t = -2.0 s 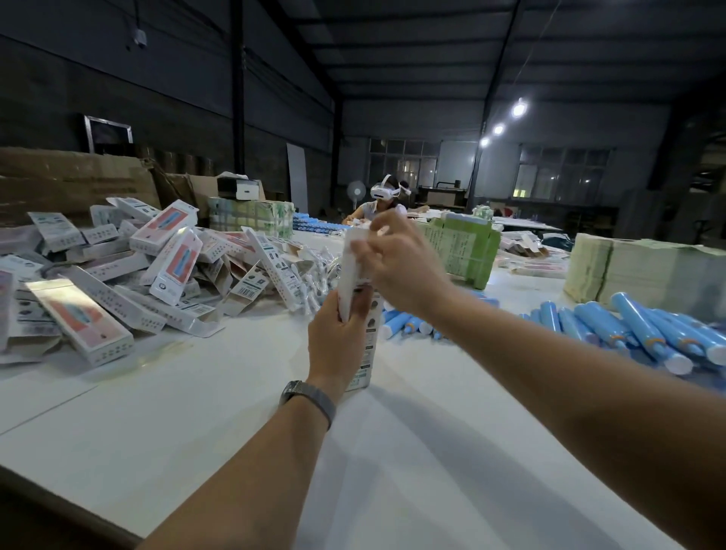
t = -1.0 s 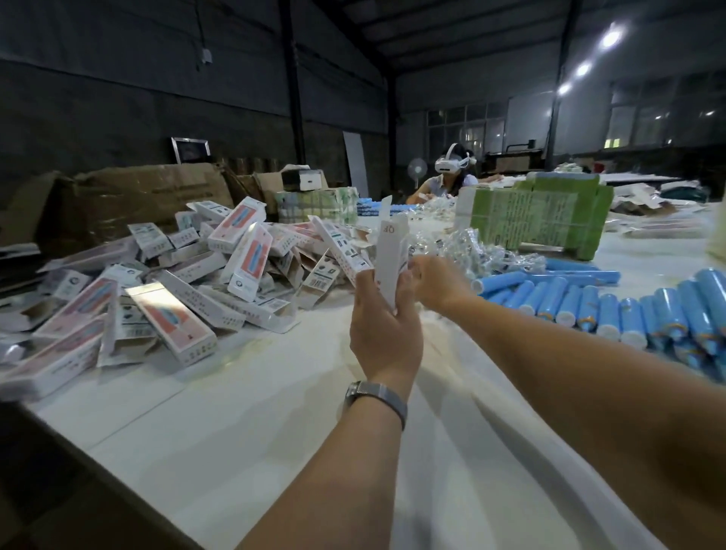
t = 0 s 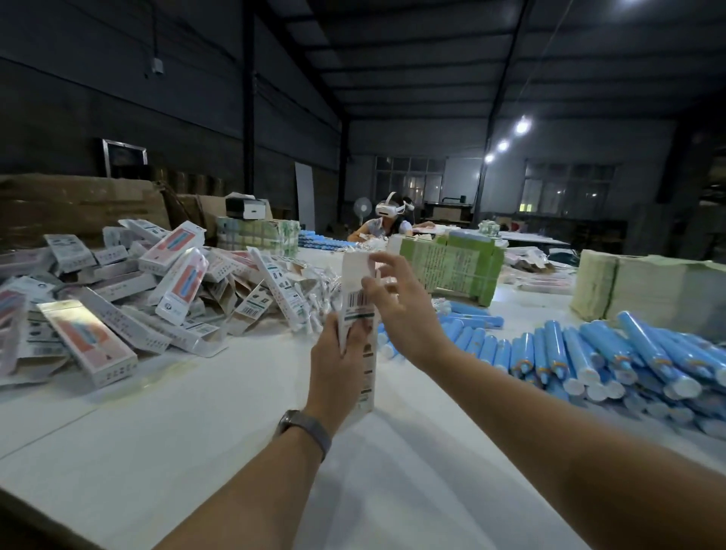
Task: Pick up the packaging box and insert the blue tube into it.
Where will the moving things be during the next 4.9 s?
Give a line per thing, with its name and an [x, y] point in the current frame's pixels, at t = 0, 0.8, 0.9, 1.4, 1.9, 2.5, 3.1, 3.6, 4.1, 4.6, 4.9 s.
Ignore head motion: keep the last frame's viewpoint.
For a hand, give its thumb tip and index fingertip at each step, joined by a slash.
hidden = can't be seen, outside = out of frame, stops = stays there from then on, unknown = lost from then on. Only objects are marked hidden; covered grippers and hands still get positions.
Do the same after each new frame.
white and pink packaging box: [360, 335] [370, 346] [369, 346] [372, 348] [372, 347] [372, 352] stops
left hand: [361, 317]/[362, 320] [370, 310]/[371, 282] [370, 309]/[370, 284] [367, 309]/[367, 284] [369, 306]/[367, 283] [366, 314]/[360, 277] [369, 310]/[369, 276] [370, 313]/[366, 279] [366, 313]/[364, 276] [370, 315]/[368, 276] [370, 314]/[373, 280]
right hand: [366, 276]/[363, 259] [380, 286]/[392, 271] [378, 286]/[392, 272] [376, 288]/[377, 295] [362, 292]/[377, 278] [362, 294]/[363, 289] [368, 296]/[367, 294] [371, 299]/[365, 297] [371, 285]/[367, 288] stops

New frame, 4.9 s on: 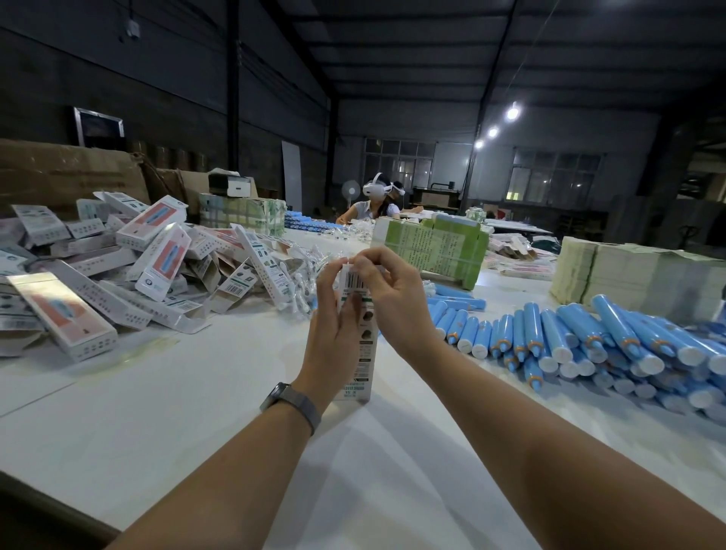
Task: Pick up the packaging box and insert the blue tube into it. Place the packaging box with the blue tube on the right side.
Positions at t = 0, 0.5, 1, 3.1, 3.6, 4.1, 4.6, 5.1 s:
white and pink packaging box: [361, 332] [362, 334] [361, 335] outside hidden hidden hidden hidden
white and pink packaging box: [157, 310] [157, 310] [157, 310] [157, 310] [157, 310] [157, 310] [166, 303] [303, 355]
right hand: [358, 261]/[351, 267] [353, 275]/[350, 265] [354, 274]/[369, 272] unknown

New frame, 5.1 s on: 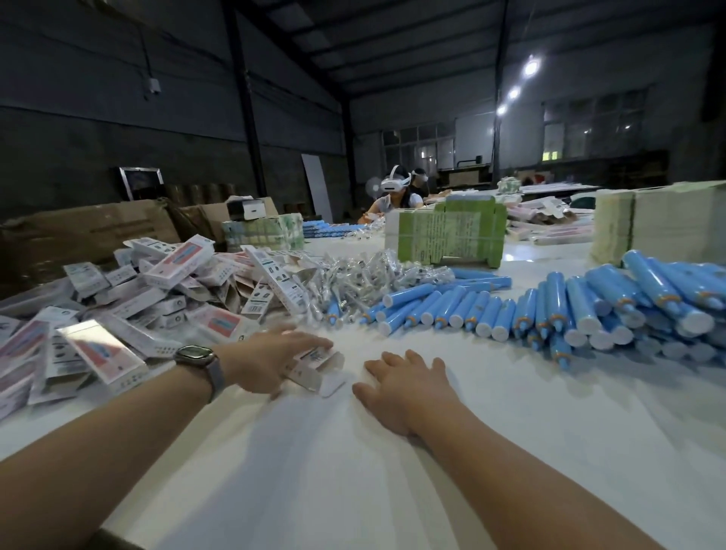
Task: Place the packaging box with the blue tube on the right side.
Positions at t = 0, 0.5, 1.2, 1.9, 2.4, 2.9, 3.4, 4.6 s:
white and pink packaging box: [297, 365] [347, 309] [337, 317] [355, 314] [354, 312] [349, 314] [358, 306] [313, 311]
blue tube: hidden hidden hidden [433, 293] [450, 302] [427, 292] [378, 206] hidden
left hand: [276, 371]/[328, 344] [373, 290]/[334, 275] [365, 297]/[322, 283] [364, 304]/[354, 288] [367, 306]/[353, 296] [386, 324]/[347, 285] [391, 328]/[355, 281] [327, 292]/[317, 285]
right hand: [357, 380]/[368, 362] [360, 380]/[372, 367] [426, 337]/[432, 314] [430, 338]/[445, 340] [435, 326]/[434, 331] [423, 203]/[418, 211] [399, 111]/[388, 113] [300, 263]/[294, 254]

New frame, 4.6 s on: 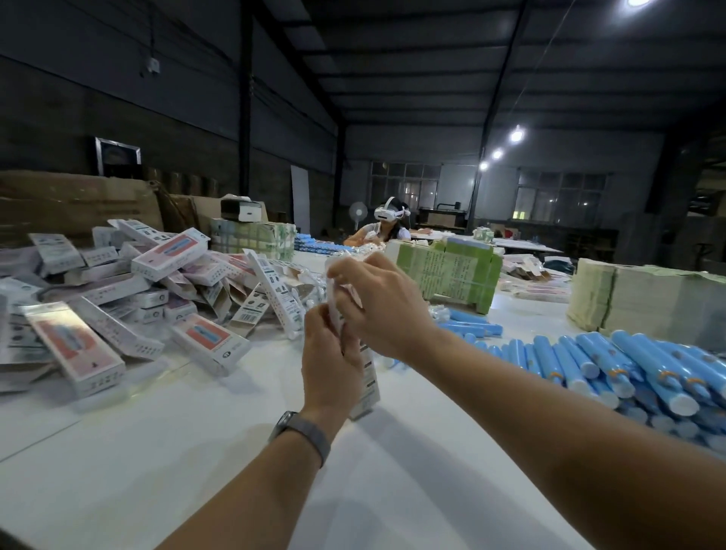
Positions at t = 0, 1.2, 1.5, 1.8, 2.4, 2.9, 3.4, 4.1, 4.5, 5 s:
white and pink packaging box: [354, 340] [339, 322] [361, 321] [373, 330] [372, 342] [377, 350] [380, 353] [382, 356] [381, 356] [376, 357]
small clear plastic-wrapped item: hidden [364, 254] [377, 263] [385, 272] hidden hidden hidden hidden hidden hidden
left hand: [350, 318]/[341, 310] [337, 316]/[327, 306] [360, 324]/[352, 316] [370, 329]/[362, 320] [366, 327]/[361, 316] [372, 325]/[371, 309] [370, 331]/[373, 283] [373, 306]/[383, 294] [373, 307]/[379, 293] [364, 302]/[372, 289]
right hand: [337, 285]/[329, 274] [378, 240]/[379, 248] [391, 244]/[391, 255] [391, 250]/[391, 250] [382, 265]/[393, 265] [378, 286]/[382, 264] [388, 301]/[387, 278] [384, 299]/[397, 277] [384, 304]/[381, 302] [367, 291]/[383, 259]

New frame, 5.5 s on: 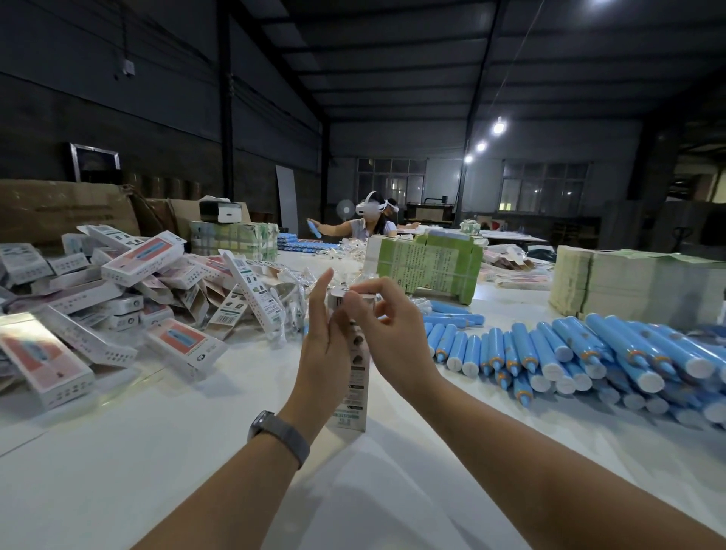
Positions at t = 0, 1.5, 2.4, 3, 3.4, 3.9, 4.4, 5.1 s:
left hand: [345, 306]/[340, 267] [347, 320]/[344, 280] [384, 346]/[338, 277] [373, 344]/[334, 278] [373, 344]/[337, 275] [382, 341]/[346, 288] stops
right hand: [345, 293]/[347, 297] [341, 290]/[334, 291] [338, 277]/[339, 286] [333, 279]/[337, 286] [333, 279]/[337, 288] [335, 284]/[340, 284] [347, 283]/[360, 287] [354, 289]/[359, 295]

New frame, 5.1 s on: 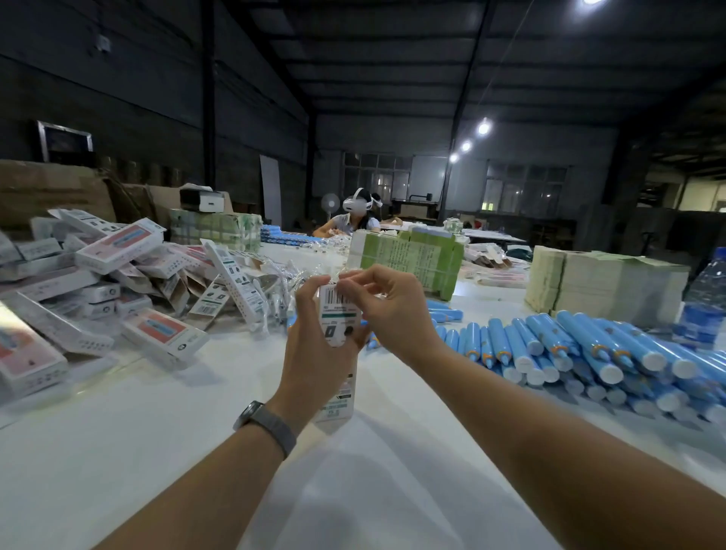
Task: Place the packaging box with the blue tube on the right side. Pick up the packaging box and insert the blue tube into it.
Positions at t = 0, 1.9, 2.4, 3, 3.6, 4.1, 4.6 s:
white and pink packaging box: [339, 346] outside hidden hidden hidden hidden hidden
white and pink packaging box: [163, 333] [163, 333] [163, 333] [191, 325] [335, 325] [297, 314] [319, 315]
left hand: [363, 330]/[332, 279] [351, 348]/[358, 329] [288, 353]/[296, 329] [216, 342]/[232, 327] [320, 308]/[316, 265] [313, 313]/[291, 319] [340, 322]/[313, 316]
right hand: [339, 282]/[343, 288] [599, 376]/[603, 374] [309, 395]/[322, 380] [304, 391]/[317, 366] [326, 358]/[354, 331] [328, 381]/[343, 340] [349, 349]/[355, 333]

